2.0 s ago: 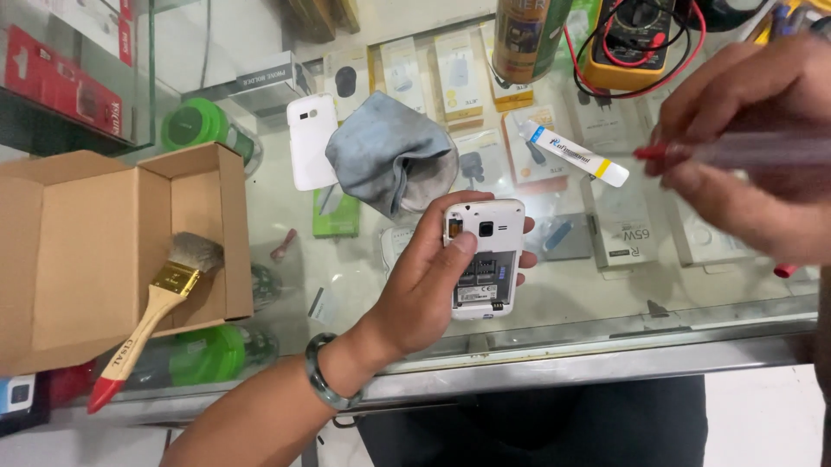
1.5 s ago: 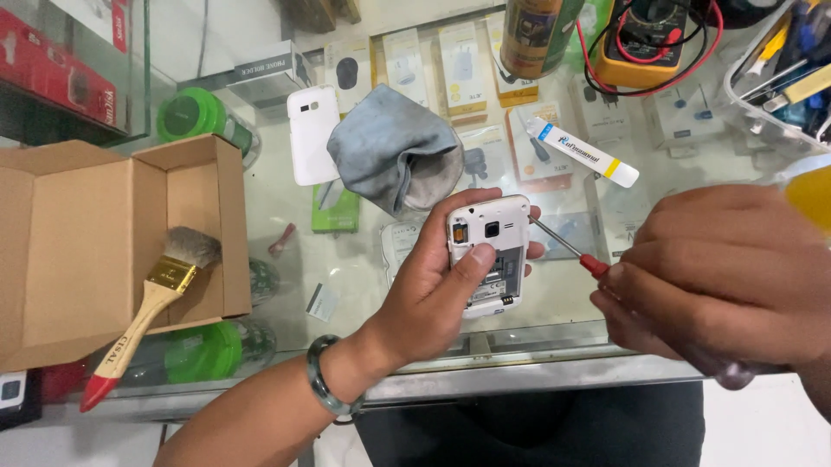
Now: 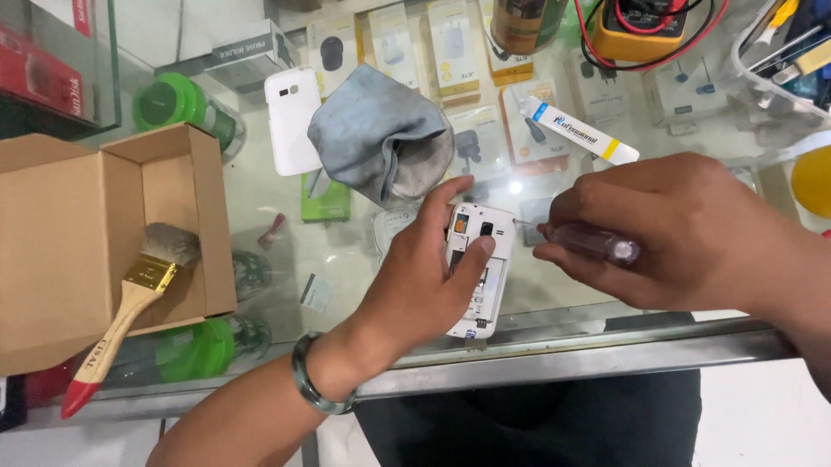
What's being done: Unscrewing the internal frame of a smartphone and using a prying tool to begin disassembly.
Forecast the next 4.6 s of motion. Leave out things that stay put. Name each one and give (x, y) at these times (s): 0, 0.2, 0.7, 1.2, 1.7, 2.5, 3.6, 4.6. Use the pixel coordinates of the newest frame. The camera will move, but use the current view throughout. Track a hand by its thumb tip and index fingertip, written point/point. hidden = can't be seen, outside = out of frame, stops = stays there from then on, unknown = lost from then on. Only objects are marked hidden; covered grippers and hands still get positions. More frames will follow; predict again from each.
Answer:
white smartphone with back cover off: (480, 270) (476, 274) (489, 255) (506, 254) stops
screwdriver with clear and red handle: (578, 239) (601, 237) (583, 202) (581, 248) (583, 249) (579, 255) (553, 256) hidden
left hand: (487, 240)/(472, 182) (481, 245)/(475, 193) (508, 289)/(492, 197) (482, 290)/(514, 209) (484, 290)/(516, 209) (488, 291)/(515, 238) (489, 289)/(515, 237) (506, 292)/(517, 237)
right hand: (544, 255)/(568, 233) (552, 257)/(552, 227) (569, 208)/(585, 182) (569, 264)/(580, 241) (563, 268)/(599, 258) (553, 275)/(604, 263) (547, 291)/(547, 238) (570, 270)/(521, 248)

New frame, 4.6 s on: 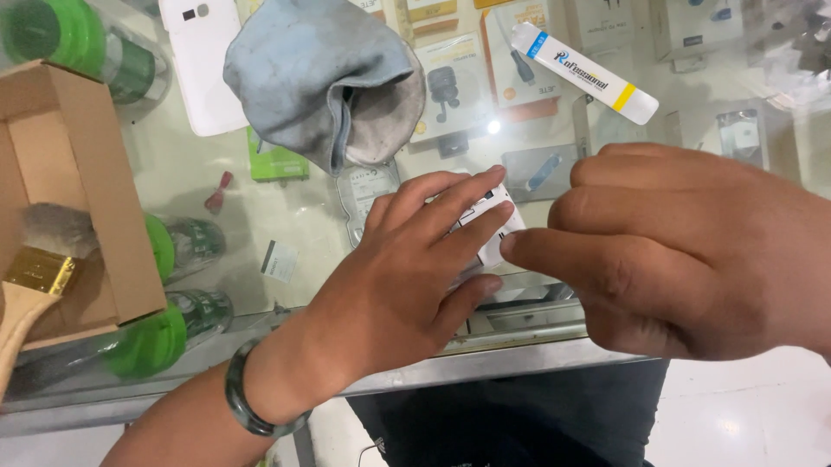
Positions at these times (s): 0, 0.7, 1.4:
left hand: (492, 281)/(506, 214) (542, 259)/(554, 271) (589, 304)/(638, 212)
right hand: (583, 277)/(517, 246) (558, 386)/(460, 224) (542, 331)/(463, 211)

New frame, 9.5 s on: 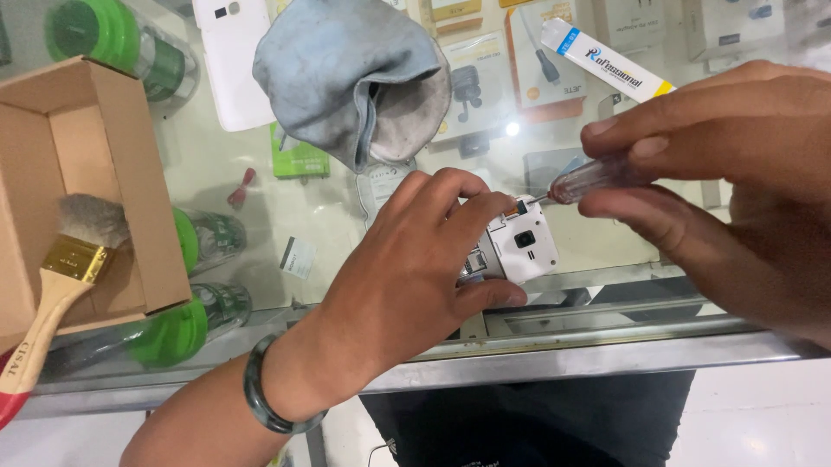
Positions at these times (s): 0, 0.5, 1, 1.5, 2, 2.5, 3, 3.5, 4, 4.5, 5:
white smartphone with back cover off: (504, 245) (469, 256) (500, 238) (518, 246) (477, 275) (489, 285) (496, 286) (497, 287) (496, 289) (500, 290) (497, 298)
screwdriver with clear and red handle: (595, 179) (652, 176) (623, 195) (656, 157) (588, 205) (570, 217) (565, 218) (561, 223) (564, 221) (562, 230) (549, 234)
left hand: (520, 297)/(510, 205) (372, 213)/(400, 190) (447, 307)/(416, 257) (455, 306)/(443, 245) (461, 215)/(489, 187) (506, 242)/(527, 205) (517, 232)/(542, 215) (515, 235)/(536, 219) (509, 229)/(539, 223) (520, 236)/(546, 206) (530, 242)/(554, 204)
right hand: (590, 216)/(650, 154) (676, 195)/(708, 113) (652, 200)/(662, 138) (728, 148)/(708, 108) (611, 219)/(662, 179) (586, 236)/(628, 202) (585, 231)/(621, 205) (575, 245)/(614, 208) (565, 251)/(621, 198) (558, 268)/(597, 210) (554, 257)/(577, 228)

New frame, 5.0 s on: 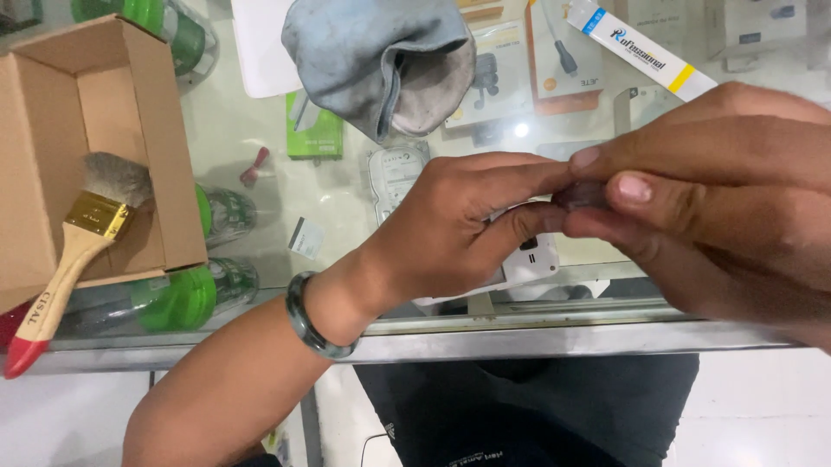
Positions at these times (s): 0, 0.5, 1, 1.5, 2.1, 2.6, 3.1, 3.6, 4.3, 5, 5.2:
white smartphone with back cover off: (522, 263) (516, 259) (519, 258) (507, 240) (505, 232) (507, 229) (509, 226) (508, 227) (507, 235) (516, 244) (519, 249)
screwdriver with clear and red handle: (582, 196) (579, 203) (583, 194) (578, 184) (575, 191) (582, 196) (590, 188) (593, 191) (609, 175) (611, 195) (604, 201)
left hand: (556, 211)/(585, 172) (577, 223)/(563, 196) (559, 209)/(581, 168) (560, 221)/(590, 145) (569, 223)/(587, 102) (586, 257)/(585, 108) (589, 260)/(578, 99) (587, 240)/(585, 104) (571, 217)/(578, 97) (549, 229)/(577, 144) (546, 224)/(582, 149)
right hand: (582, 223)/(614, 184) (563, 241)/(591, 193) (596, 224)/(620, 234) (611, 184)/(606, 154) (598, 200)/(632, 176) (589, 228)/(622, 194) (574, 205)/(633, 198) (583, 212)/(654, 198) (586, 210)/(685, 155) (594, 226)/(673, 177) (591, 232)/(669, 183)

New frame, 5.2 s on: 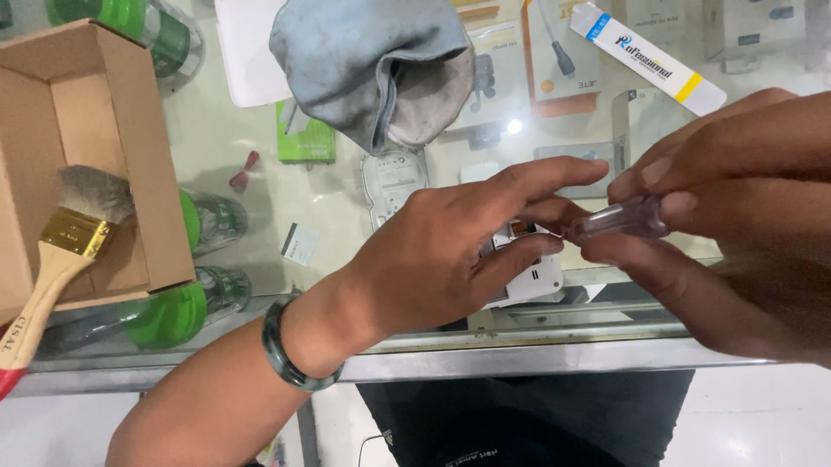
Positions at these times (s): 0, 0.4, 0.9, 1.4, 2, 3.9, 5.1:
white smartphone with back cover off: (525, 272) (528, 279) (532, 278) (528, 264) (524, 258) (531, 270) (522, 322)
screwdriver with clear and red handle: (613, 222) (596, 267) (594, 261) (604, 262) (601, 264) (611, 285) (557, 298)
left hand: (552, 244)/(591, 169) (556, 252)/(598, 191) (573, 264)/(617, 156) (580, 263)/(570, 180) (579, 269)/(609, 160) (606, 307)/(606, 166) (569, 275)/(582, 171)
right hand: (598, 252)/(684, 207) (603, 295)/(628, 258) (591, 303)/(648, 287) (573, 284)/(643, 282) (563, 298)/(630, 269) (620, 285)/(599, 276) (623, 248)/(566, 236)

